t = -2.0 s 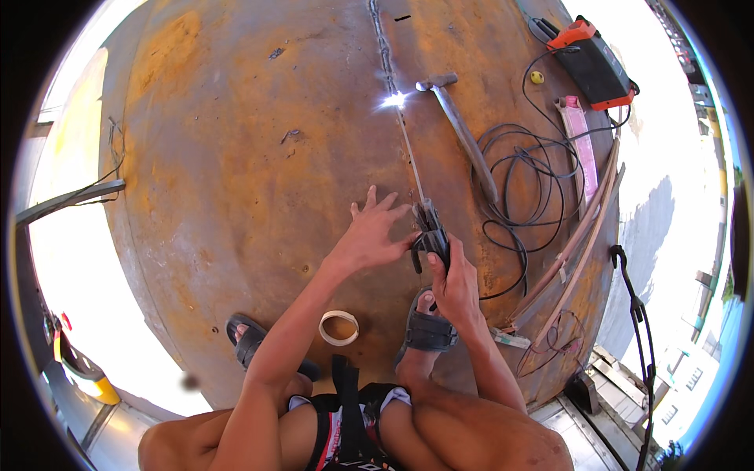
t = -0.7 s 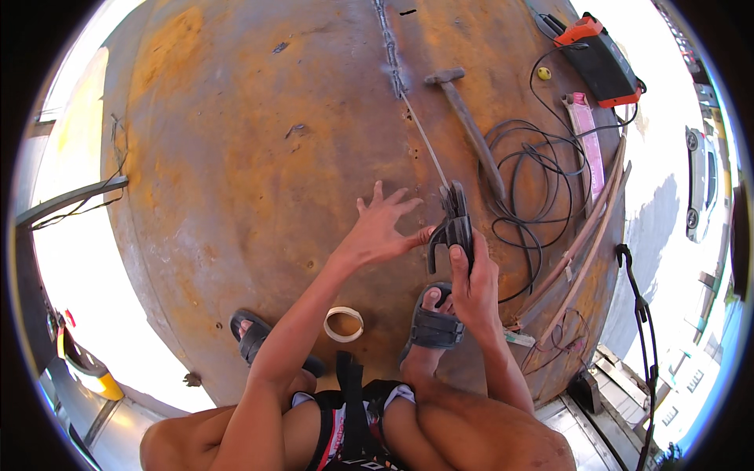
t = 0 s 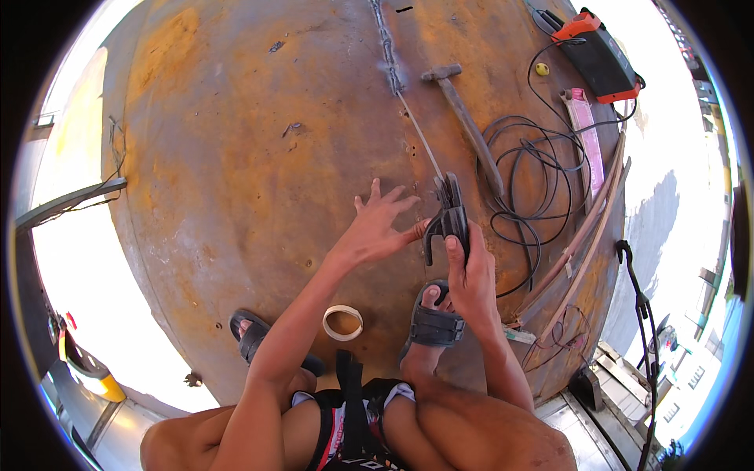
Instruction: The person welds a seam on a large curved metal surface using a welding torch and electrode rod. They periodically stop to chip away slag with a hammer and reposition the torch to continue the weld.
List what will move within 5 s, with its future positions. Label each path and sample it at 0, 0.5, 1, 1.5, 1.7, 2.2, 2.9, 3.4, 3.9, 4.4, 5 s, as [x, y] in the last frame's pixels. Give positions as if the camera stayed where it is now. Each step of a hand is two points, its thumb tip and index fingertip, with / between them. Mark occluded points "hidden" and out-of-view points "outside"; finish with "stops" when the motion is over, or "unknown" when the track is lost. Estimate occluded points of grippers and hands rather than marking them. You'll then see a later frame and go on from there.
black electrode holder with welding rod: [450, 214] [449, 215] [449, 214] [451, 214] [472, 209] [517, 191] [467, 212] [467, 201] stops
right hand: [449, 236]/[456, 219] [449, 237]/[456, 221] [449, 235]/[455, 220] [451, 235]/[453, 225] [473, 225]/[458, 233] [510, 219]/[500, 205] [450, 253]/[490, 197] [445, 250]/[488, 187] stops

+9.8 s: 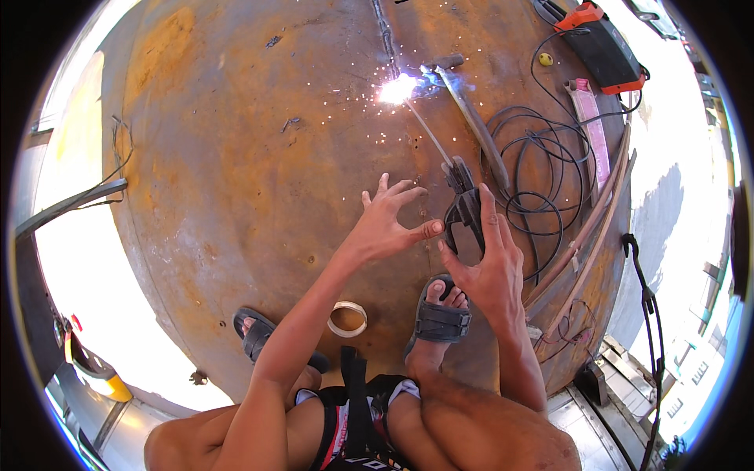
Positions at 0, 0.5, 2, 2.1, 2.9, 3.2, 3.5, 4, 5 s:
black electrode holder with welding rod: [467, 198] [467, 198] [436, 217] [425, 217] [387, 256] [384, 252] [378, 254] [369, 245] [378, 244]
hammer: [470, 114] [470, 114] [470, 114] [470, 114] [462, 96] [451, 126] [489, 67] [509, 85] [472, 120]
left hand: [444, 236]/[420, 192] [445, 237]/[419, 192] [447, 234]/[446, 216] [437, 232]/[437, 216] [400, 278]/[395, 255] [397, 276]/[392, 251] [392, 278]/[387, 251] [386, 266]/[380, 237] [391, 268]/[387, 239]
right hand: [446, 247]/[486, 182] [448, 247]/[487, 183] [435, 258]/[457, 198] [442, 253]/[453, 200] [478, 114]/[473, 137] [462, 135]/[474, 143] [497, 103]/[499, 120] [511, 105]/[506, 125] [473, 133]/[484, 142]

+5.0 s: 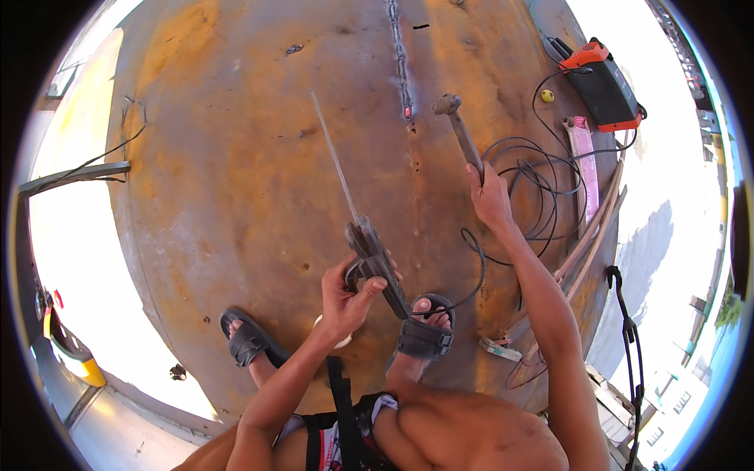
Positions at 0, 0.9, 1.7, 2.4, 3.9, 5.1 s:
black electrode holder with welding rod: [371, 259] [408, 262] [438, 226] [437, 235] [430, 231] [428, 229]
hammer: [469, 150] [491, 189] [492, 200] stops
left hand: [383, 283]/[379, 255] [415, 281]/[413, 262] [446, 247]/[436, 222] [409, 250]/[406, 205] [401, 252]/[408, 210] [403, 250]/[406, 211]
right hand: [469, 161]/[478, 170] [492, 207]/[505, 206] [455, 263]/[480, 226] [436, 264]/[458, 225] [428, 259]/[447, 223] [427, 261]/[447, 219]

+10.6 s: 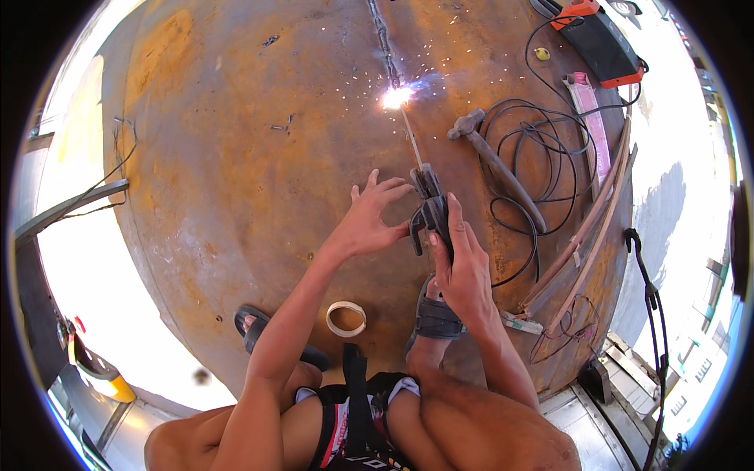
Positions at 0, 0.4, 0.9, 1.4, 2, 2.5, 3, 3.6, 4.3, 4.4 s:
black electrode holder with welding rod: hidden [430, 206] [431, 206] [431, 206] [431, 207] [435, 209] [434, 208] [433, 208] [444, 209] [448, 206]

